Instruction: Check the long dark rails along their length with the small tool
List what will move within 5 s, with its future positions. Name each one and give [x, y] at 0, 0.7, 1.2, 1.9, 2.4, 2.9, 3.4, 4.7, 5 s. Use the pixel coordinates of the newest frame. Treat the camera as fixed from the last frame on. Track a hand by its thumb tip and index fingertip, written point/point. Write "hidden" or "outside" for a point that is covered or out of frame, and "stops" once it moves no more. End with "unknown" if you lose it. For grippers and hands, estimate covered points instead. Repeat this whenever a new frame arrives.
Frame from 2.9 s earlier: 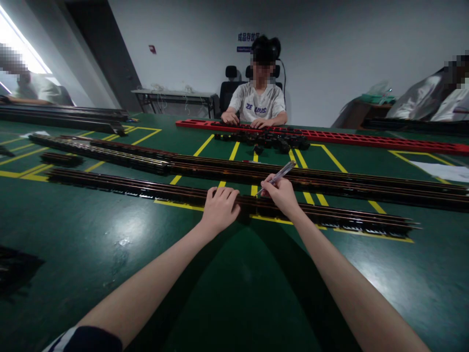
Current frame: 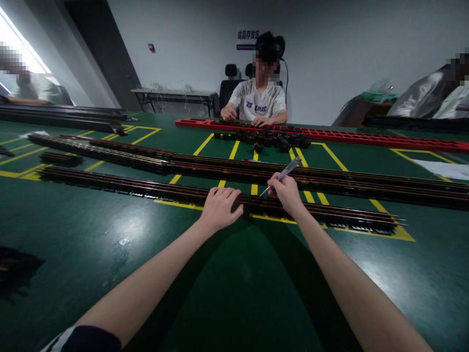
bundle of long dark rails: [231, 200] [231, 200] [230, 201] [223, 200] [215, 199] [213, 198] stops
left hand: [242, 204]/[241, 193] [246, 205]/[239, 195] [244, 202]/[239, 195] [235, 200]/[241, 194] [229, 199]/[240, 193] [228, 198]/[240, 193] [231, 200]/[241, 193] [243, 203]/[242, 194] [242, 203]/[241, 193]

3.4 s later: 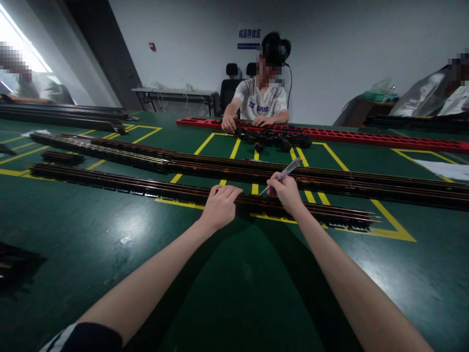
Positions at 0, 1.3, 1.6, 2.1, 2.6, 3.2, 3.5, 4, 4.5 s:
bundle of long dark rails: [214, 198] [212, 198] [211, 197] [208, 196] [203, 196] [198, 195] stops
left hand: [232, 200]/[242, 192] [243, 202]/[242, 193] [242, 203]/[242, 193] [239, 201]/[242, 193] [235, 200]/[242, 193] [230, 199]/[241, 193] [230, 199]/[241, 193] [231, 199]/[240, 193] [234, 200]/[241, 192]

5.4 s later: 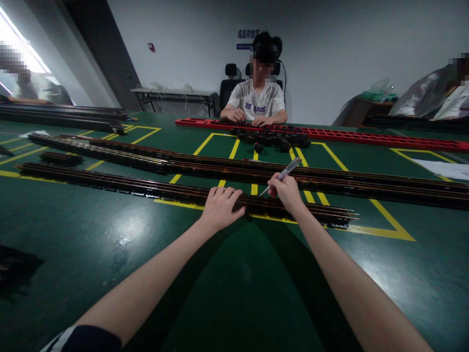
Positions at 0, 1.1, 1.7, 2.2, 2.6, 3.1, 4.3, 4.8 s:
bundle of long dark rails: [196, 196] [196, 195] [195, 195] [193, 194] [186, 194] [177, 192] [176, 192] [173, 191]
left hand: [244, 205]/[241, 193] [245, 205]/[241, 194] [245, 205]/[241, 194] [242, 203]/[241, 192] [236, 201]/[241, 193] [229, 199]/[238, 190] [242, 202]/[241, 193] [239, 201]/[242, 193]

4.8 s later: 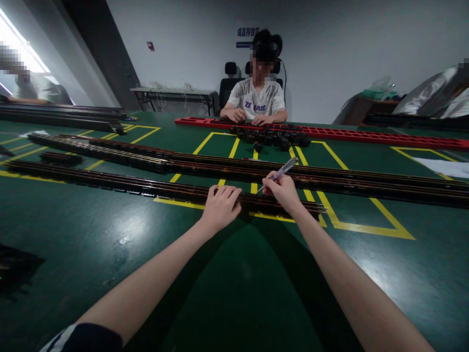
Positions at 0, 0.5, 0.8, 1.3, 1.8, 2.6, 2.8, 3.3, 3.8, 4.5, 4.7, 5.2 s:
bundle of long dark rails: [173, 191] [168, 190] [165, 190] [161, 189] [161, 189] [160, 189] [160, 189] [160, 189] [159, 189] [154, 189] [152, 188] [149, 187]
left hand: [239, 200]/[241, 192] [235, 199]/[242, 193] [232, 198]/[240, 192] [229, 199]/[240, 192] [229, 198]/[240, 192] [230, 198]/[239, 192] [235, 200]/[240, 191] [247, 205]/[238, 191] [244, 203]/[238, 192] [237, 200]/[240, 192] stops

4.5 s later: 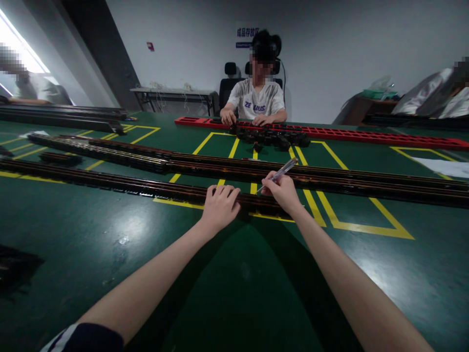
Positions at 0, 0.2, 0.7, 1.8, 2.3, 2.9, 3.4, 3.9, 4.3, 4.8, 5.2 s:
small silver pen-like tool: [278, 174] [277, 175] [279, 174] [281, 174] [283, 174] [279, 175] [281, 176] [295, 178] [300, 179] stops
bundle of long dark rails: [154, 189] [152, 188] [149, 188] stops
right hand: [261, 180]/[264, 184] [259, 180]/[262, 185] [262, 180]/[264, 186] [265, 181]/[268, 185] [268, 180]/[270, 184] [263, 181]/[265, 185] [266, 180]/[267, 185] [277, 183]/[278, 188] [283, 183]/[285, 188] [285, 182]/[287, 187] [286, 182]/[288, 189]

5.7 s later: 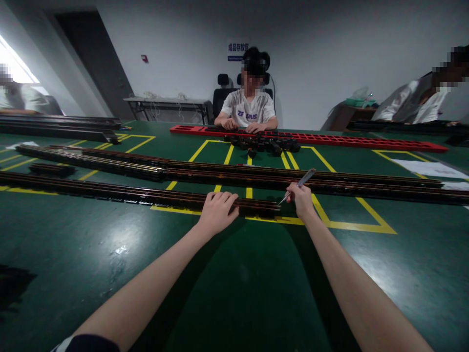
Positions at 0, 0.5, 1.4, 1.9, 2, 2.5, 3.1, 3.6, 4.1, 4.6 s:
small silver pen-like tool: [300, 184] [304, 186] [275, 216] [279, 215] [279, 217] [279, 217] [292, 213] [295, 212] [301, 212] [298, 214]
bundle of long dark rails: [142, 196] [138, 195] [133, 196] [130, 203] [128, 204] [128, 205] [144, 203] [161, 198] [172, 198] [177, 198]
left hand: [238, 206]/[238, 197] [238, 206]/[238, 197] [238, 206]/[237, 197] [245, 208]/[242, 198] [246, 209]/[243, 198] [246, 211]/[244, 200] [238, 207]/[232, 196] [246, 204]/[240, 195] stops
right hand: [287, 187]/[290, 194] [285, 183]/[286, 190] [262, 210]/[263, 205] [269, 207]/[269, 204] [269, 208]/[270, 206] [268, 212]/[271, 208] [287, 211]/[283, 206] [286, 210]/[288, 203] [299, 211]/[295, 204] [288, 209]/[290, 204]

